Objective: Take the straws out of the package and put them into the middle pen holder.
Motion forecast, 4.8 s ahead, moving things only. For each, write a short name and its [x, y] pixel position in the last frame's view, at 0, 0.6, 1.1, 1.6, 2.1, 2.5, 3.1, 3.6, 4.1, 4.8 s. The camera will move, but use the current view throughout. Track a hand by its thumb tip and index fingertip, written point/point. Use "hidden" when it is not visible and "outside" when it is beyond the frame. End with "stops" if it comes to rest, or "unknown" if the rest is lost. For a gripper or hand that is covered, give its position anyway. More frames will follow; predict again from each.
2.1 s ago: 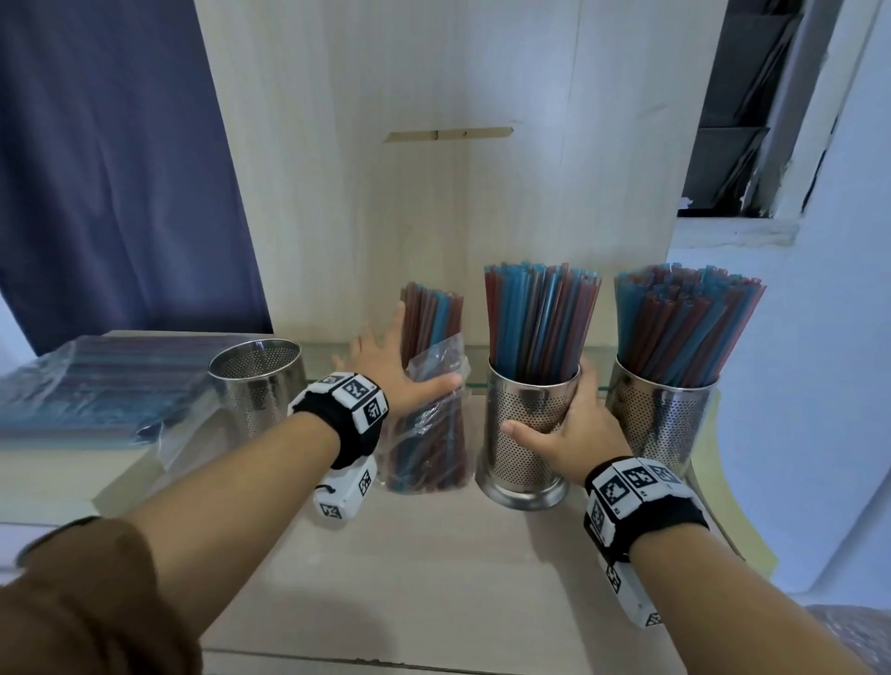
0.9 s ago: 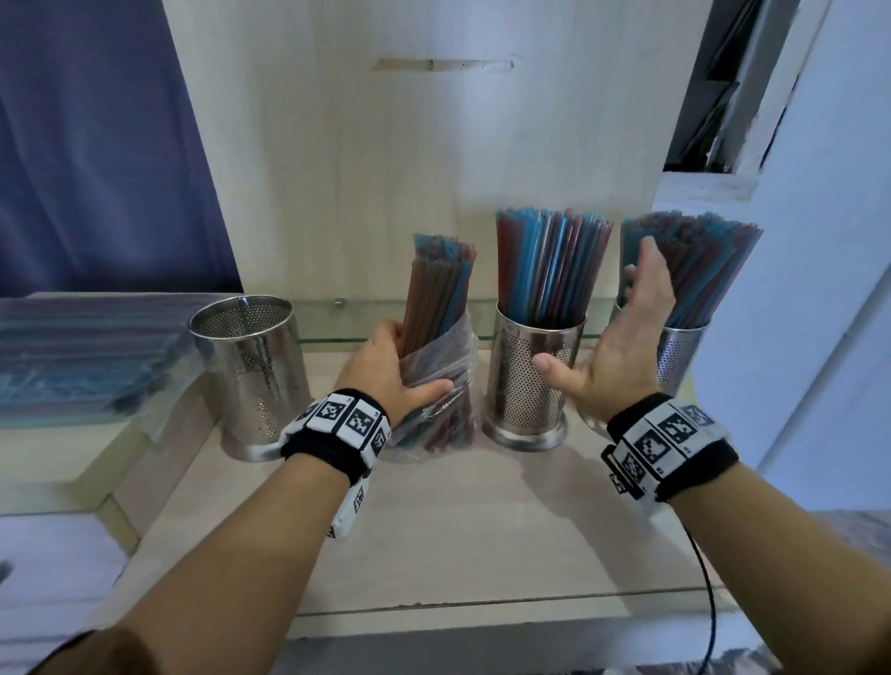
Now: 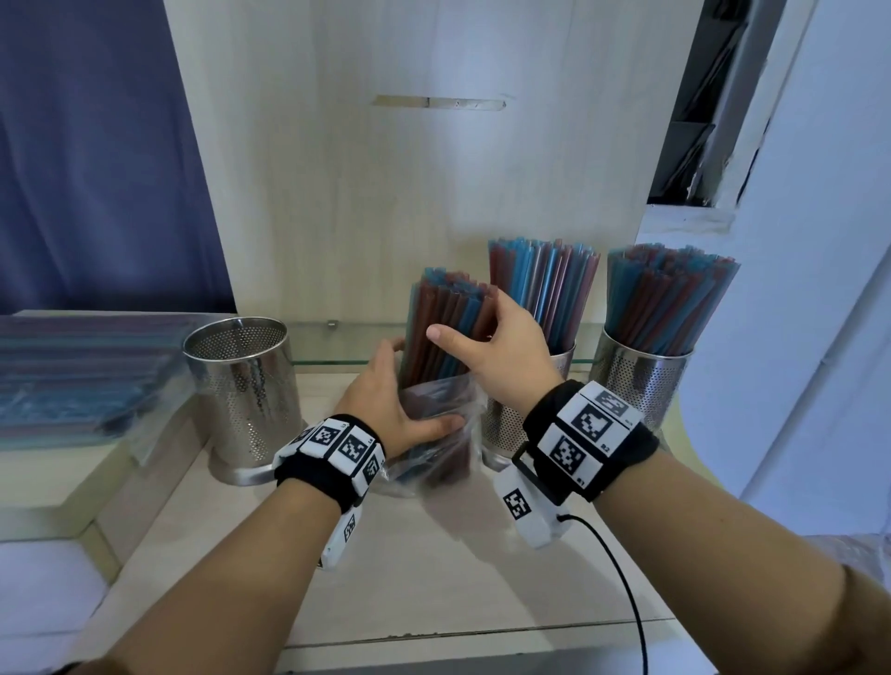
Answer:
bunch of mostly blue straws: hidden [467, 326] [471, 323] [482, 292] [521, 257] [613, 206] [610, 232] [552, 301] [548, 311] hidden
left hand: [458, 420]/[406, 341] [458, 418]/[401, 343] [461, 418]/[403, 337] [459, 417]/[402, 340] [452, 404]/[403, 344] [444, 393]/[403, 348] stops
right hand: [426, 323]/[455, 298] [446, 308]/[446, 307] [453, 287]/[456, 279] [487, 218]/[486, 208] [559, 138]/[563, 138] [665, 86]/[676, 78] [633, 124]/[645, 121] [551, 200]/[563, 194] [530, 217]/[575, 199] [495, 310]/[600, 238]

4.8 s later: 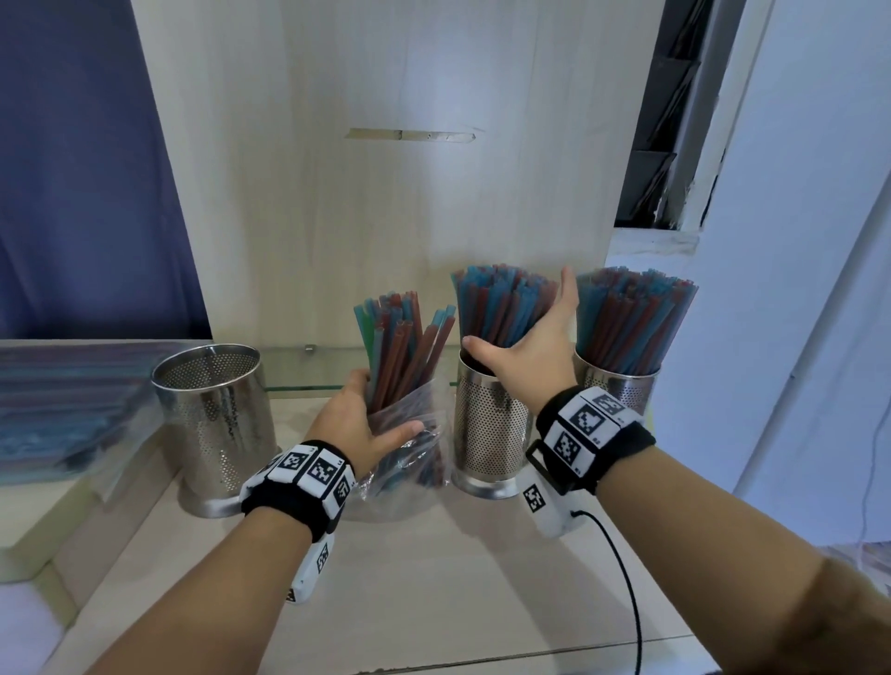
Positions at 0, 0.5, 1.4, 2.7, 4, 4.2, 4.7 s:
clear plastic straw bag: [404, 457] [394, 456] [409, 454] [444, 444] [472, 420] stops
bunch of red, blue and green straws: hidden hidden hidden hidden [375, 334] [366, 334] [299, 276]
left hand: [422, 422]/[379, 375] [422, 420]/[378, 376] [422, 421]/[375, 376] [407, 413]/[379, 373] [387, 339]/[379, 356] [380, 329]/[378, 343] [291, 233]/[287, 232]
right hand: [467, 334]/[565, 263] [477, 304]/[571, 248] [488, 389]/[533, 326] [474, 425]/[526, 344] stops

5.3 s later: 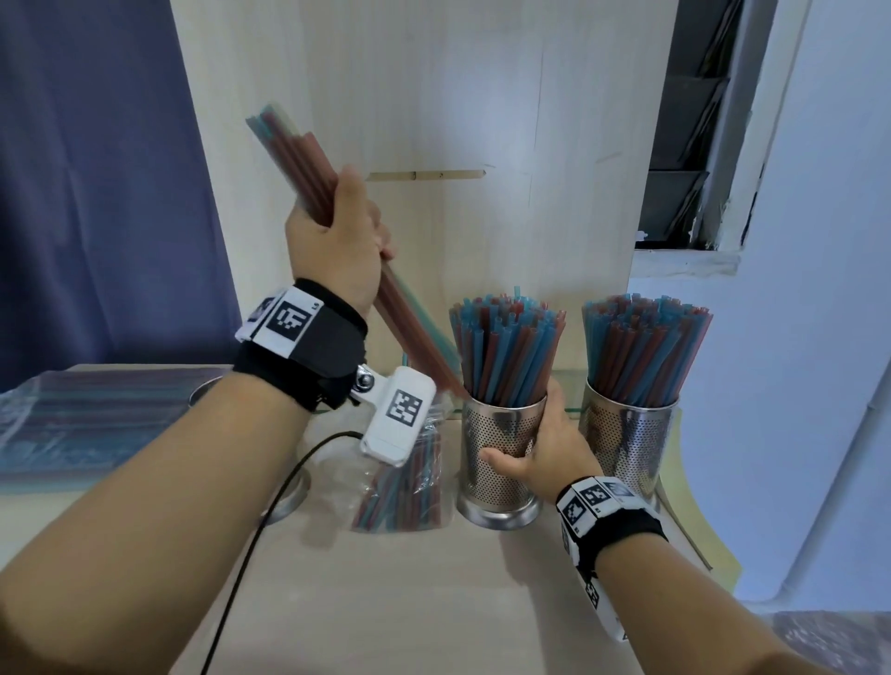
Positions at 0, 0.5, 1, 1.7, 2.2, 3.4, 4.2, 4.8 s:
clear plastic straw bag: [404, 480] [404, 480] [404, 480] [404, 480] [404, 480] [404, 480] [427, 436] [443, 418]
bunch of red, blue and green straws: [358, 253] [418, 303] [464, 303] [493, 353] hidden hidden hidden hidden
bunch of red and blue straws: [406, 480] [406, 480] [406, 480] [406, 480] [406, 480] [406, 480] [413, 399] [429, 381]
left hand: [351, 170]/[357, 200] [416, 248]/[423, 268] [487, 263]/[483, 280] [528, 349]/[506, 322] [569, 370]/[482, 282] [443, 379]/[369, 342] [441, 398]/[409, 373] [450, 361]/[435, 349]

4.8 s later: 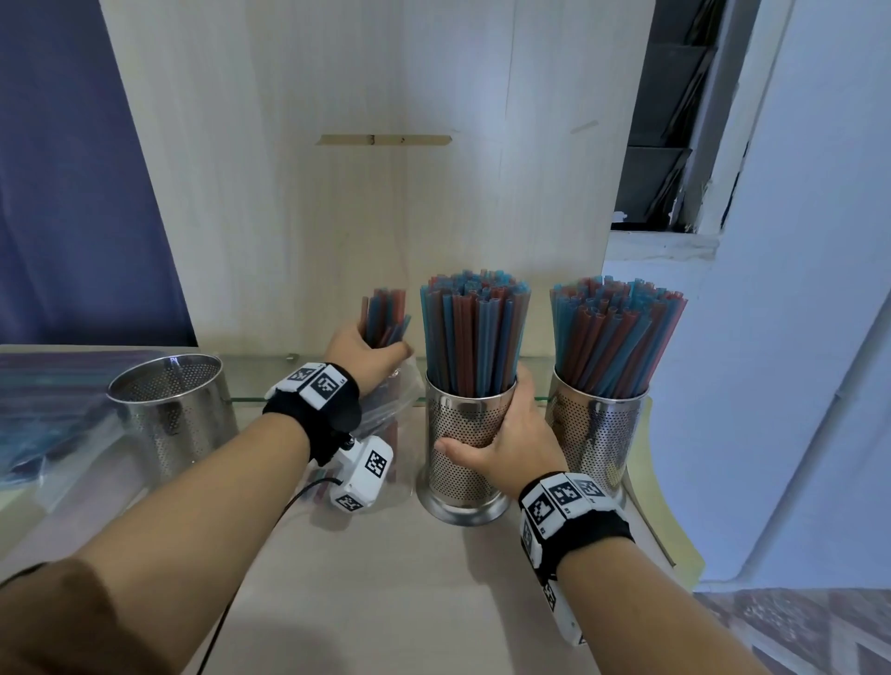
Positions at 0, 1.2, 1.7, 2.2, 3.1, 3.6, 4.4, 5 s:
clear plastic straw bag: [393, 411] [373, 395] stops
perforated steel holder with straws: [596, 437] [596, 437] [596, 437] [587, 458] [593, 515] [584, 532] [576, 525] [562, 543]
bunch of red and blue straws: [380, 369] [274, 352] [335, 467] [349, 463] [348, 466] [387, 440] [493, 379] [484, 278]
left hand: [410, 346]/[395, 333] [318, 260]/[323, 285] [385, 389]/[376, 414] [392, 420]/[380, 438] [400, 413]/[389, 428] [433, 367]/[437, 397] [520, 293]/[520, 299] [494, 196]/[483, 198]
right hand: [438, 444]/[502, 361] [438, 447]/[505, 365] [589, 399]/[665, 357] [565, 416]/[623, 371] [600, 479]/[634, 455] [597, 460]/[641, 418] [615, 445]/[636, 422] [555, 463]/[543, 434]

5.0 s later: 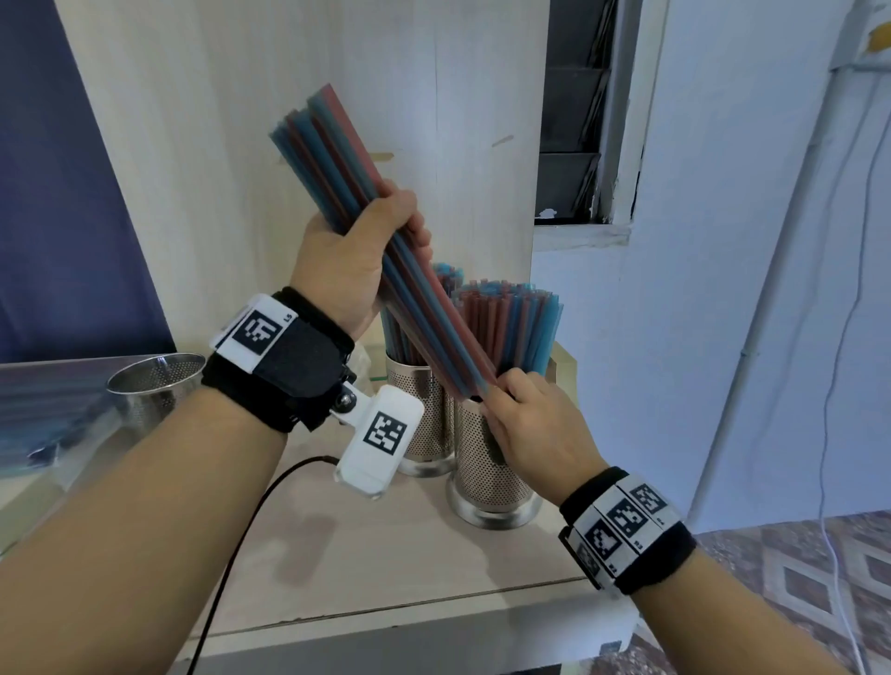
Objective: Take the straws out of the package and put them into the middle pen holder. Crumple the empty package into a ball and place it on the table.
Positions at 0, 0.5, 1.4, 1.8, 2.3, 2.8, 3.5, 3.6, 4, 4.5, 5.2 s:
clear plastic straw bag: [297, 376] [297, 376] [297, 376] [297, 376] [297, 376] [297, 376] [297, 376] [297, 376] [297, 376] [297, 376] [314, 431]
perforated steel holder with straws: [493, 459] [492, 459] [496, 456] [497, 455] [499, 453] [499, 453] [503, 451] [506, 442] [509, 409] [510, 403] [512, 401]
bunch of red and blue straws: [387, 248] [400, 252] [457, 278] [481, 296] [479, 307] [485, 340] hidden hidden hidden hidden hidden
left hand: [411, 202]/[400, 204] [434, 206]/[429, 210] [497, 256]/[487, 256] [522, 275]/[502, 249] [514, 280]/[495, 258] [499, 304]/[520, 261] [442, 309]/[407, 240] [413, 322]/[359, 265] [433, 380]/[405, 335] [430, 387]/[379, 316] [311, 455]/[324, 384]
right hand: [485, 402]/[478, 385] [509, 400]/[552, 353] [469, 430]/[518, 340] [464, 429]/[513, 339] [471, 434]/[522, 342] [472, 434]/[527, 341] [479, 429]/[529, 342] [488, 421]/[532, 344] [493, 389]/[530, 338] [496, 392]/[540, 335] [351, 484]/[339, 393]

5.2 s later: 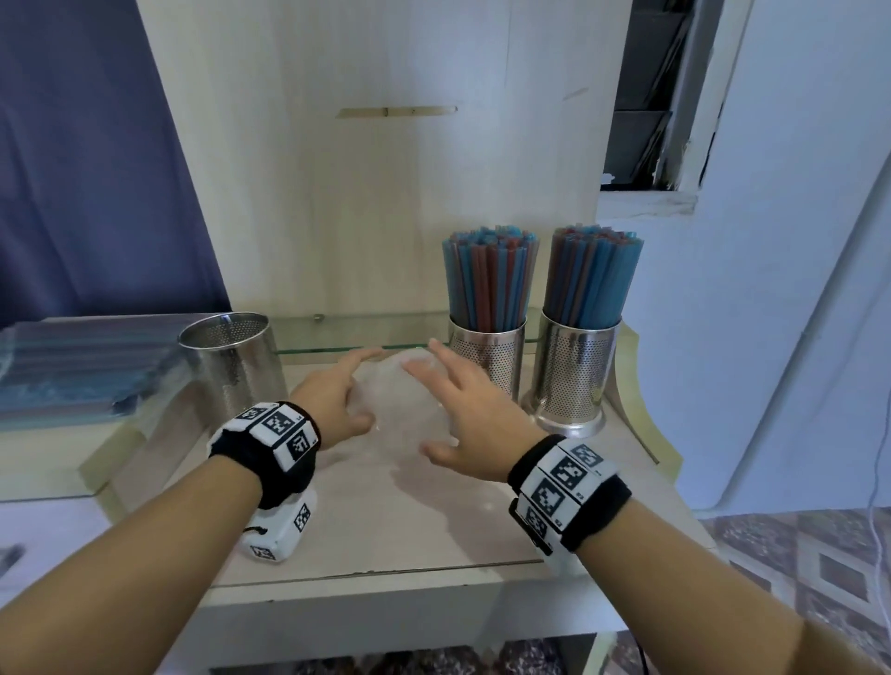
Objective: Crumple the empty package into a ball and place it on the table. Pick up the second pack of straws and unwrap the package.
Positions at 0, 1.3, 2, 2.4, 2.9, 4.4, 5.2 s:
clear plastic straw bag: [393, 392] [329, 367] [378, 379] [396, 370] stops
perforated steel holder with straws: [487, 369] [487, 369] [487, 369] [487, 369] [478, 385] [623, 414] [623, 414]
empty perforated steel holder: [234, 372] [234, 372] [247, 383] [299, 382] [355, 387] [495, 370] [469, 380]
left hand: [373, 417]/[386, 348] [323, 386]/[319, 315] [275, 337]/[208, 320] [324, 351]/[257, 306] [380, 360]/[318, 308] [402, 327]/[354, 288] [163, 397]/[138, 358]
right hand: [418, 448]/[407, 357] [375, 395]/[350, 367] [408, 395]/[393, 382] [387, 389]/[401, 356] [445, 337]/[523, 298] [469, 421]/[470, 386] [446, 329]/[494, 296]

